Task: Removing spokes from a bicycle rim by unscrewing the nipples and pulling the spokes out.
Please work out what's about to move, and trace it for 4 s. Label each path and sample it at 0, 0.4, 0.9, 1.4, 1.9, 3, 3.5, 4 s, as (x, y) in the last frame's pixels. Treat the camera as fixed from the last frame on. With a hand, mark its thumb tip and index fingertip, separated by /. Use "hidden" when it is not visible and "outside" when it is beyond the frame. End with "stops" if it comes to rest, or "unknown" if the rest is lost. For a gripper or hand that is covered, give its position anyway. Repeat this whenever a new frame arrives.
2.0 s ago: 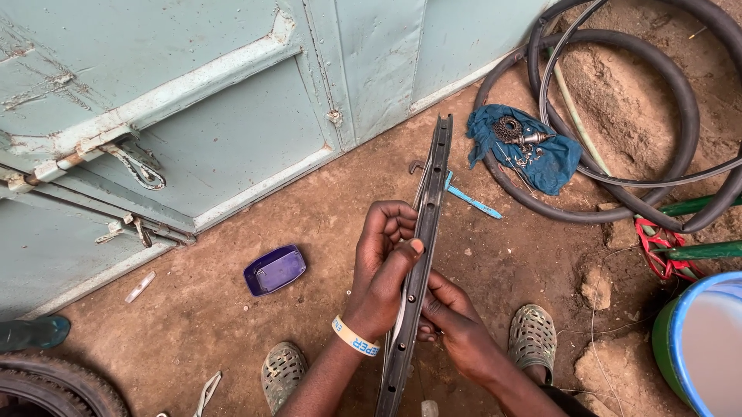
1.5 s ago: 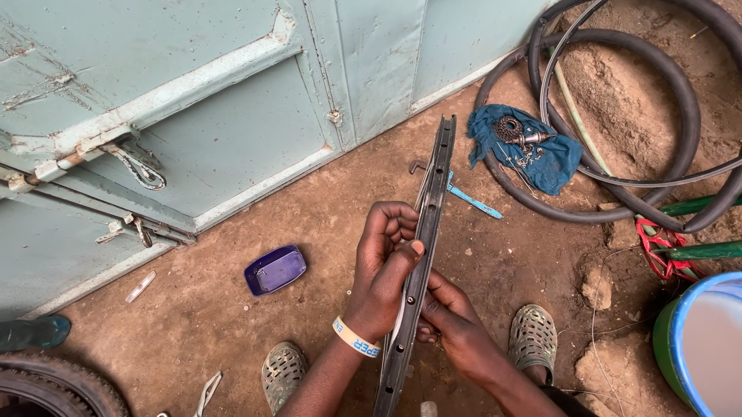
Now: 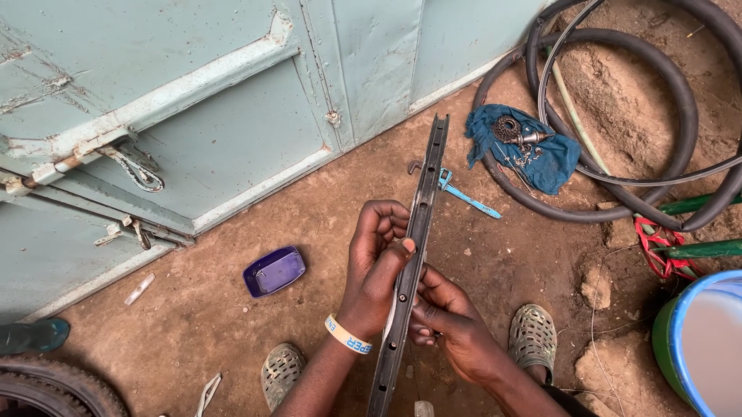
black spoked bicycle rim: (409, 264) (413, 265) (411, 265) (436, 264) (468, 264) (454, 260) (454, 256) (441, 258)
left hand: (404, 251)/(410, 218) (408, 252)/(412, 218) (407, 254)/(411, 223) (438, 259)/(429, 228) (460, 308)/(464, 305) (456, 287)/(451, 286) (447, 281)/(456, 271) (445, 286)/(432, 284)
right hand: (411, 305)/(399, 287) (412, 296)/(395, 284) (411, 307)/(399, 301) (467, 252)/(456, 218) (480, 242)/(468, 216) (472, 251)/(464, 233) (469, 260)/(467, 233) (454, 270)/(454, 243)

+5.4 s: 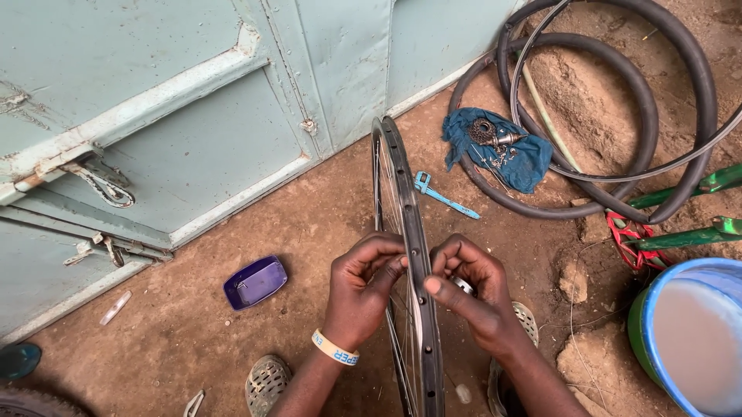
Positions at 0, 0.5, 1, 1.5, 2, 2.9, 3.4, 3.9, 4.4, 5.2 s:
black spoked bicycle rim: (416, 264) (434, 267) (430, 268) (429, 268) (429, 268) (435, 269) (436, 270) (435, 270) (439, 261) (429, 263)
left hand: (409, 264)/(412, 255) (440, 307)/(435, 303) (440, 311)/(429, 305) (435, 311)/(427, 307) (435, 311)/(422, 306) (435, 313)/(442, 315) (437, 320)/(445, 317) (438, 317)/(429, 307) (441, 307)/(445, 304) (436, 292)/(437, 296)
right hand: (430, 286)/(436, 282) (448, 256)/(436, 250) (441, 260)/(432, 254) (442, 260)/(430, 253) (440, 260)/(432, 253) (447, 260)/(438, 254) (447, 265)/(438, 260) (446, 264)/(433, 257) (454, 258)/(434, 249) (448, 256)/(431, 242)

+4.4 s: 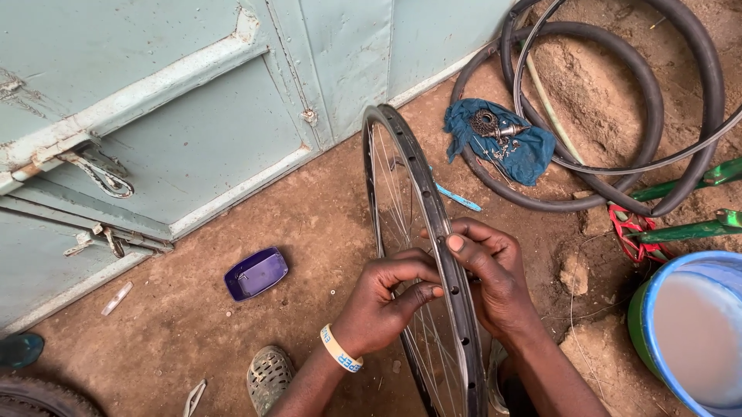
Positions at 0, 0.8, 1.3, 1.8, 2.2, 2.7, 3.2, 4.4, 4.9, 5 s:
black spoked bicycle rim: (438, 249) (428, 251) (426, 245) (425, 244) (422, 244) (426, 247) (424, 248) (411, 251) stops
left hand: (439, 295)/(443, 292) (435, 281)/(435, 284) (434, 275)/(435, 270) (432, 275)/(434, 270) (434, 272)/(425, 269) (434, 278)/(434, 274) (428, 276)/(436, 278) (423, 285)/(418, 279) stops
right hand: (453, 245)/(433, 237) (447, 244)/(431, 230) (446, 235)/(434, 227) (443, 234)/(433, 228) (439, 236)/(432, 232) (443, 236)/(436, 233) (443, 240)/(437, 237) (426, 247)/(424, 241) stops

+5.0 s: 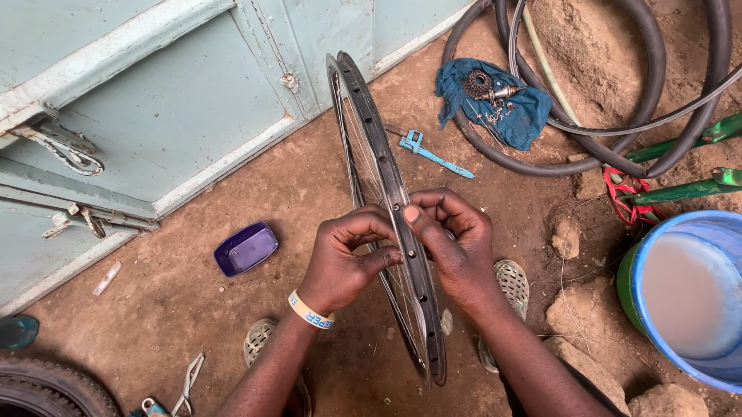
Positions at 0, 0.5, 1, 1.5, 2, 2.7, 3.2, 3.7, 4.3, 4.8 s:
left hand: (407, 252)/(402, 244) (413, 253)/(410, 246) (409, 251)/(416, 248) (412, 252)/(415, 245) (415, 249)/(405, 246) (413, 253)/(403, 250) (412, 249)/(421, 243) (413, 255)/(410, 248) (410, 258)/(406, 251) (413, 257)/(420, 255)

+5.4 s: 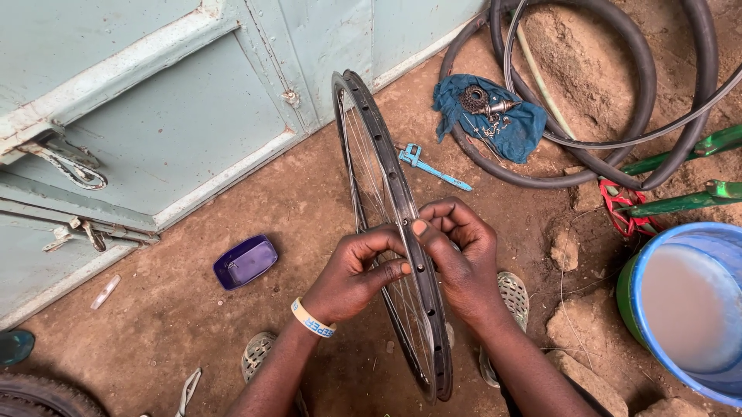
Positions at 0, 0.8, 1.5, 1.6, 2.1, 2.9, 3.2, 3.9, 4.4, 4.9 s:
black spoked bicycle rim: (406, 234) (406, 234) (408, 233) (404, 233) (394, 239) (397, 242) (414, 244) stops
left hand: (409, 264)/(411, 265) (407, 265)/(409, 263) (394, 241)/(398, 220) (393, 231)/(393, 206) (390, 235)/(389, 231) (395, 244)/(400, 243) (420, 271)/(413, 264) (419, 275)/(417, 266) (421, 279)/(418, 274) (421, 274)/(429, 271)
right hand: (418, 226)/(420, 224) (417, 223)/(422, 223) (426, 220)/(430, 220) (420, 223)/(423, 223) (409, 238)/(416, 244) (412, 233)/(416, 211) (429, 219)/(419, 223) (429, 224)/(426, 231) stops

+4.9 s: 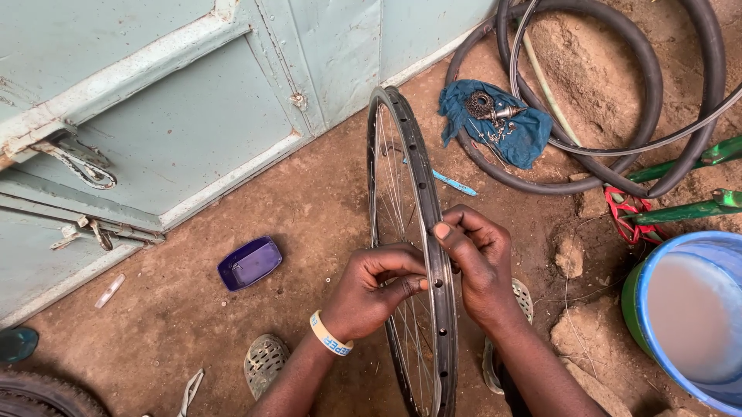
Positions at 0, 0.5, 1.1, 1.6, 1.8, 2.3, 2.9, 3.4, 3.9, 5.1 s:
left hand: (428, 279)/(436, 277) (425, 288)/(433, 282) (429, 287)/(433, 278) (431, 287)/(428, 274) (425, 280)/(433, 276) (428, 283)/(427, 277) (432, 284)/(437, 283) (426, 294)/(421, 284) (424, 288)/(412, 285) (420, 280)/(424, 271)

